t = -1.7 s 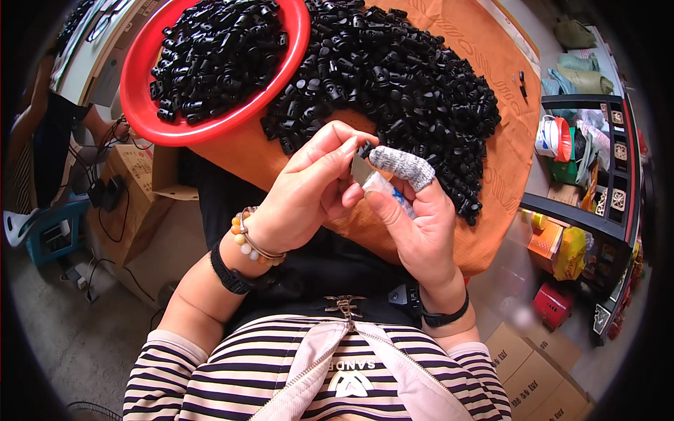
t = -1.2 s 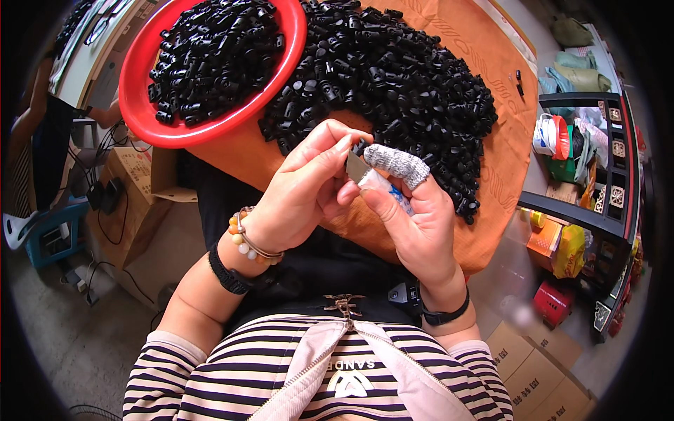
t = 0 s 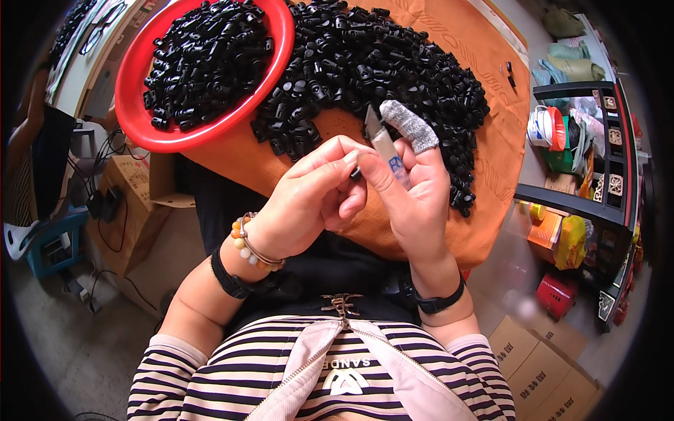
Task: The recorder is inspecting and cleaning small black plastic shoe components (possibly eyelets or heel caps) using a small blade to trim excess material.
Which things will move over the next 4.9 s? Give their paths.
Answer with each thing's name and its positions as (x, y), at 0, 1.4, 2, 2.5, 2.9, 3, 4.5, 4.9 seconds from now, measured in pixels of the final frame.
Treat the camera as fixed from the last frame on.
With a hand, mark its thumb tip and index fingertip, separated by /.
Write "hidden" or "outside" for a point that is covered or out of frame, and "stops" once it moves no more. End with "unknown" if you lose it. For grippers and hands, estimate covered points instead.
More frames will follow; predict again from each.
small blade with white and blue wrapped handle: (386, 149) (509, 164) (481, 183) (436, 171) (425, 172) (424, 168) (376, 178) (375, 178)
small black plastic component: hidden hidden hidden (398, 181) (389, 193) (386, 193) (362, 149) (361, 151)
left hand: (349, 154)/(370, 162) (317, 126)/(340, 113) (349, 144)/(367, 133) (382, 175)/(395, 161) (382, 181)/(384, 187) (378, 182)/(382, 185) (340, 147)/(361, 139) (340, 147)/(358, 144)
right hand: (364, 159)/(381, 115) (492, 160)/(521, 143) (467, 185)/(490, 156) (415, 194)/(422, 165) (402, 197)/(426, 127) (400, 192)/(426, 116) (375, 189)/(381, 143) (376, 188)/(379, 148)

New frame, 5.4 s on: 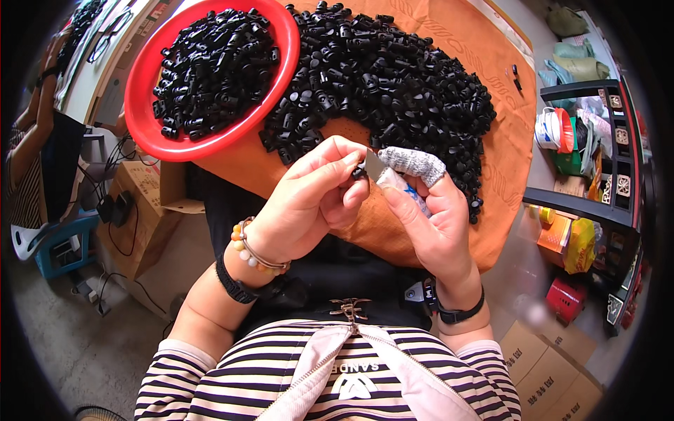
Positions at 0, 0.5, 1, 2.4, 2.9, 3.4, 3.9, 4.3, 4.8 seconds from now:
small blade with white and blue wrapped handle: (395, 181) (380, 192) (382, 190) (441, 145) (504, 179) (471, 188) (445, 173) (426, 165) (417, 169)
small black plastic component: (359, 171) (368, 161) (367, 162) (271, 80) hidden hidden hidden hidden hidden
small black plastic component: hidden hidden hidden hidden hidden hidden (413, 176) (396, 176) (352, 160)
left hand: (349, 154)/(367, 158) (346, 158)/(363, 155) (346, 158)/(363, 155) (246, 88)/(269, 74) (262, 95)/(289, 73) (356, 163)/(373, 151) (391, 190)/(403, 176) (375, 173)/(397, 162) (340, 145)/(362, 147)
right hand: (389, 192)/(394, 150) (380, 202)/(387, 156) (384, 199)/(385, 158) (434, 153)/(431, 121) (481, 179)/(495, 163) (456, 195)/(476, 176) (420, 191)/(453, 133) (408, 184)/(419, 133) (400, 176)/(404, 136)

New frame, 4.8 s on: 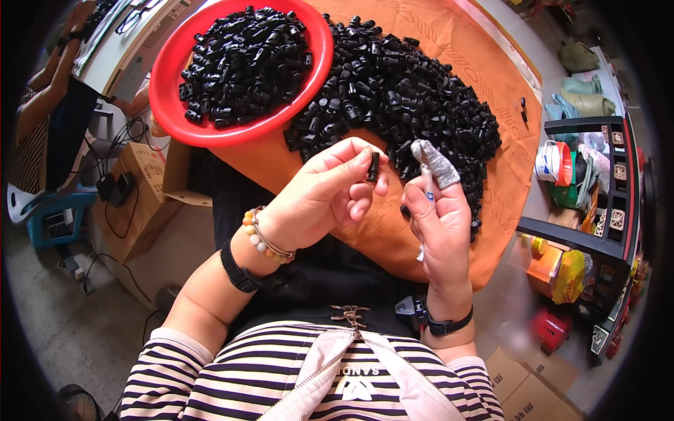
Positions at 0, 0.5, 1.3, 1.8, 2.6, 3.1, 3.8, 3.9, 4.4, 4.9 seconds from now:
small blade with white and blue wrapped handle: (429, 183) (391, 198) (388, 202) (399, 200) (389, 204) (404, 193) (431, 157) (450, 162) (488, 197) (476, 223)
small black plastic component: (373, 167) (377, 166) (377, 175) (369, 185) (380, 177) (372, 182) (358, 166) (330, 135) hidden hidden
left hand: (364, 152)/(383, 157) (364, 150)/(376, 154) (363, 156)/(373, 168) (368, 161)/(373, 175) (366, 159)/(374, 170) (368, 159)/(376, 169) (349, 148)/(362, 156) (316, 119)/(335, 122) (223, 57)/(250, 32) (392, 167)/(404, 161)
right hand: (414, 188)/(419, 153) (384, 207)/(401, 158) (384, 211)/(393, 170) (389, 210)/(399, 173) (382, 214)/(396, 172) (396, 202)/(401, 166) (411, 162)/(439, 127) (430, 165)/(464, 130) (468, 204)/(488, 181) (463, 231)/(483, 203)

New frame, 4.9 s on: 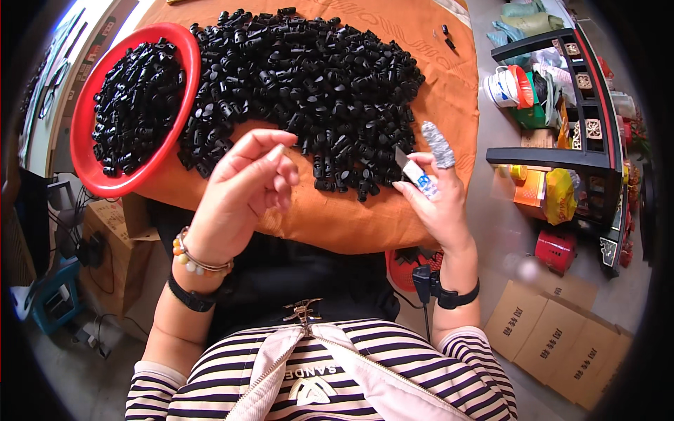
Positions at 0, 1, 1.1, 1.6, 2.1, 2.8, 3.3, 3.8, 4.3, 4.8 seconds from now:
small blade with white and blue wrapped handle: (416, 174) (340, 190) (340, 197) (326, 209) (330, 221) (344, 170) (321, 151) (394, 128) (441, 171) (432, 166)
small black plastic component: hidden (304, 185) (304, 185) (304, 180) (312, 195) (304, 180) (295, 180) (286, 169) hidden hidden
left hand: (274, 152)/(291, 139) (288, 171)/(303, 180) (288, 170)/(302, 177) (291, 166)/(300, 172) (295, 177)/(300, 183) (295, 165)/(301, 168) (289, 158)/(295, 169) (272, 151)/(282, 155) (86, 104)/(106, 69) (192, 116)/(217, 89)
right hand: (404, 186)/(416, 150) (342, 207)/(338, 149) (337, 210)/(336, 152) (318, 222)/(320, 168) (325, 234)/(325, 182) (340, 184)/(348, 137) (303, 162)/(308, 124) (381, 133)/(385, 101) (420, 179)/(447, 137) (417, 174)/(432, 140)

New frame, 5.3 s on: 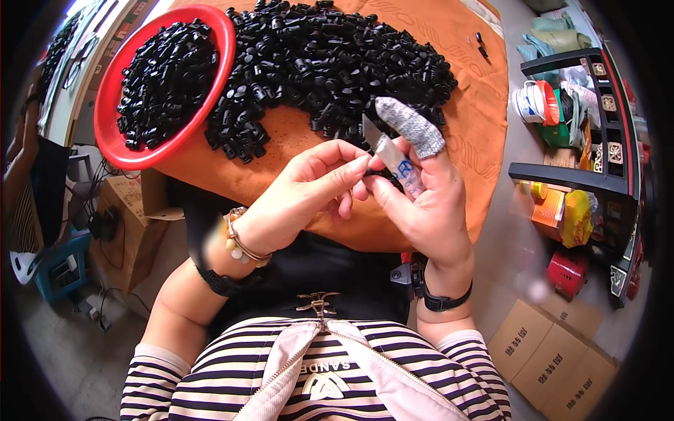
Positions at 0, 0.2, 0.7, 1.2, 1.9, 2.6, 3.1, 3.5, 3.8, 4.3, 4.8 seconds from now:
small blade with white and blue wrapped handle: (391, 155) (385, 150) (393, 144) (374, 138) (343, 178) (339, 180) (358, 171) (343, 182) (344, 179) (351, 172) (341, 140)
small black plastic component: (372, 173) (359, 166) (350, 157) (332, 160) (325, 148) (325, 153) (317, 158) (324, 151) (324, 151) (315, 162) (315, 164)
left hand: (357, 163)/(371, 165) (339, 159)/(351, 164) (327, 157)/(337, 153) (321, 147)/(325, 153) (308, 135)/(321, 139) (307, 142)/(319, 143) (309, 142)/(323, 145) (306, 139)/(319, 142) (306, 142)/(316, 143) (307, 142)/(318, 146) (305, 143)/(319, 148)
right hand: (381, 174)/(389, 113) (363, 174)/(376, 111) (363, 161)/(380, 105) (350, 154)/(368, 100) (335, 189)/(343, 136) (336, 192)/(340, 143) (346, 185)/(351, 142) (335, 196)/(346, 142) (337, 191)/(345, 143) (343, 186)/(345, 147) (327, 153)/(347, 105)

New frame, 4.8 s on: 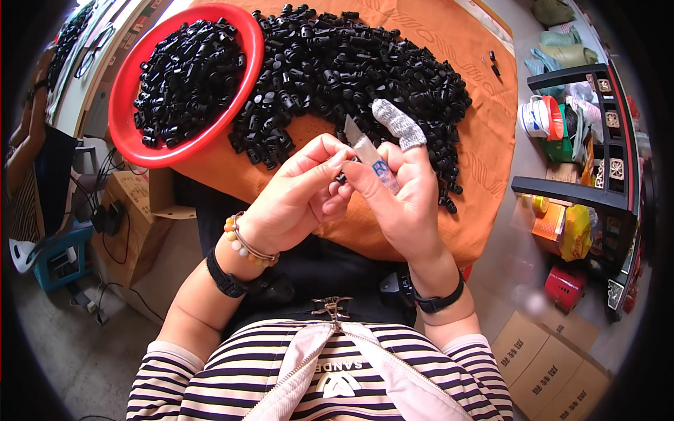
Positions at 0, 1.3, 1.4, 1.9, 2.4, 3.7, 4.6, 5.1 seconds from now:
small blade with white and blue wrapped handle: (370, 154) (471, 187) (474, 189) (394, 184) (406, 166) (359, 185) (360, 188) (366, 188)
small black plastic component: hidden (457, 189) (459, 190) (374, 193) (372, 185) (344, 157) (344, 164) (340, 164)
left hand: (335, 154)/(347, 160) (293, 128)/(315, 111) (320, 149)/(339, 134) (364, 185)/(364, 185) (355, 181)/(360, 181) (328, 147)/(343, 150) (326, 149)/(340, 162) (330, 149)/(343, 158)
right hand: (357, 166)/(375, 120) (459, 195)/(475, 162) (459, 195)/(479, 161) (381, 200)/(393, 142) (384, 179)/(394, 131) (355, 200)/(363, 148) (356, 199)/(362, 158) (363, 195)/(370, 152)

